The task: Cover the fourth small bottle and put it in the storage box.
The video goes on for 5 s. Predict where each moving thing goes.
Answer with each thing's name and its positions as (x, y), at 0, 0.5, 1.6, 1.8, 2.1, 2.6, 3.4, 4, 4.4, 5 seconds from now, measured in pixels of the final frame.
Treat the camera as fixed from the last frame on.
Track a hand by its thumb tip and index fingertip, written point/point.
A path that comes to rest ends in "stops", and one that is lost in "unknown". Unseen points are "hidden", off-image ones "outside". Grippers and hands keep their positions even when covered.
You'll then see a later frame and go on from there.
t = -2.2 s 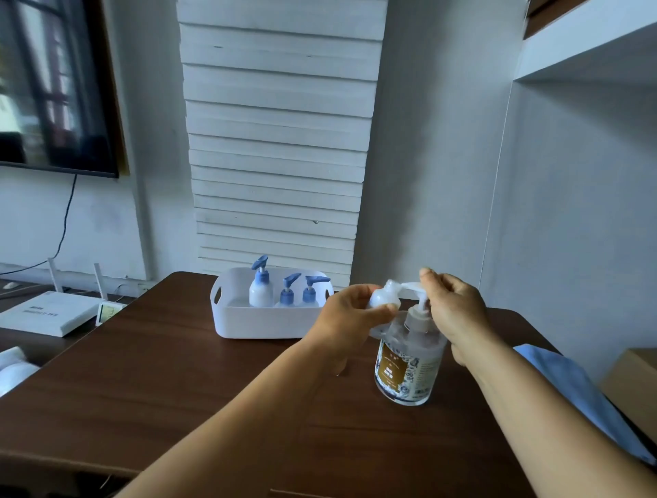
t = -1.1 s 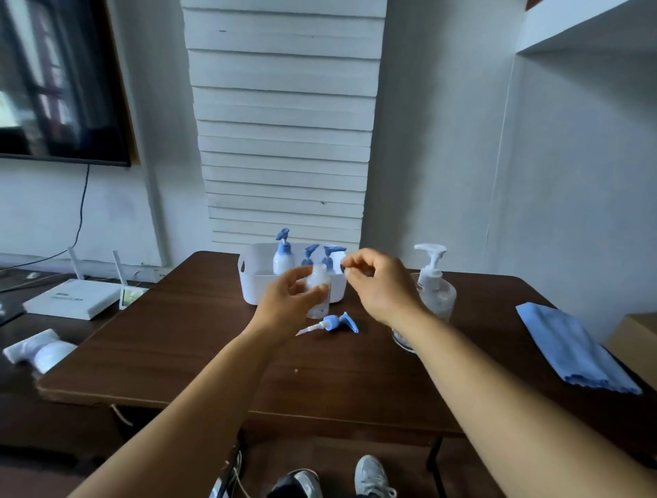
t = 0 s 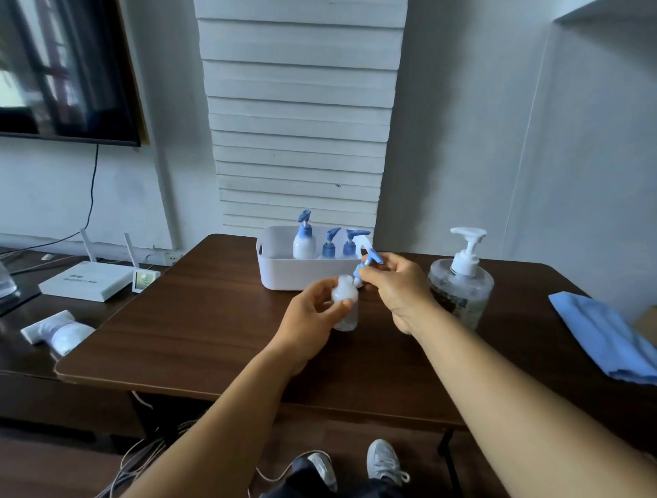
blue pump cap with tube: (364, 266) (365, 236) (348, 276) (344, 278) (344, 279) (344, 277) (344, 281) (350, 276) (351, 279) (345, 276)
left hand: (351, 300)/(346, 282) (350, 309)/(345, 283) stops
right hand: (355, 271)/(358, 259) (362, 234)/(360, 228) (334, 285)/(345, 283) (340, 286)/(342, 281) (341, 285)/(337, 279) (336, 287)/(339, 285) (338, 292)/(341, 285) (333, 292)/(343, 283) (334, 288)/(344, 283) (335, 290)/(339, 281)

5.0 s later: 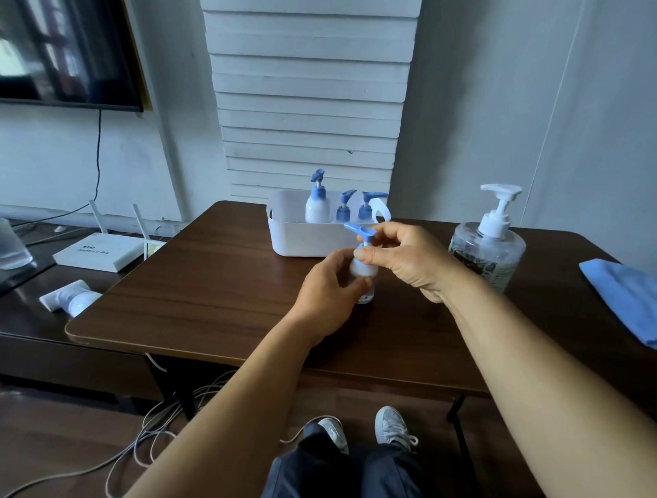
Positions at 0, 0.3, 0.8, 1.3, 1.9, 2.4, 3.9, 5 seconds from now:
small translucent bottle: (362, 278) (362, 279) (362, 277) (363, 277) (363, 279) (365, 278) (314, 184) (305, 203)
blue pump cap with tube: (363, 237) (366, 235) (369, 240) (370, 241) (371, 243) (370, 244) (317, 167) (306, 179)
white bottle with blue pump: (317, 206) (317, 206) (317, 206) (317, 206) (317, 206) (317, 206) (290, 204) (291, 201)
left hand: (370, 277)/(366, 252) (370, 278)/(365, 253) (369, 278)/(363, 253) (369, 280)/(367, 254) (370, 278)/(364, 258) (358, 273)/(361, 242) (290, 167)/(293, 165) (278, 162)/(300, 147)
right hand: (351, 253)/(356, 244) (349, 254)/(356, 244) (348, 252)/(357, 246) (345, 248)/(361, 253) (348, 241)/(369, 247) (359, 227)/(366, 234) (319, 151)/(318, 167) (315, 162)/(326, 172)

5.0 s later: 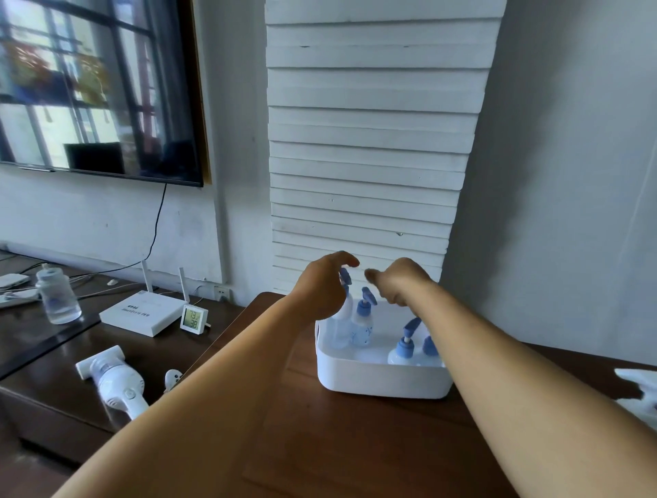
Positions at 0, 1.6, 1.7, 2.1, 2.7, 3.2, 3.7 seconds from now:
small clear bottle with blue pump: (402, 353) (395, 339) (396, 339) (399, 333) (394, 335) stops
small clear bottle with blue pump: (430, 351) (409, 331) (409, 330) (408, 328) stops
left hand: (333, 279)/(357, 261) (398, 293)/(394, 297) (393, 294)/(392, 304) (391, 294)/(394, 296) (400, 279)/(399, 266) (379, 354)/(384, 352) (358, 350)/(364, 346)
right hand: (372, 275)/(386, 291) (427, 309)/(425, 311) (424, 309)/(422, 311) (414, 295)/(416, 300) (426, 288)/(429, 305) (452, 355)/(450, 337) (445, 351)/(445, 326)

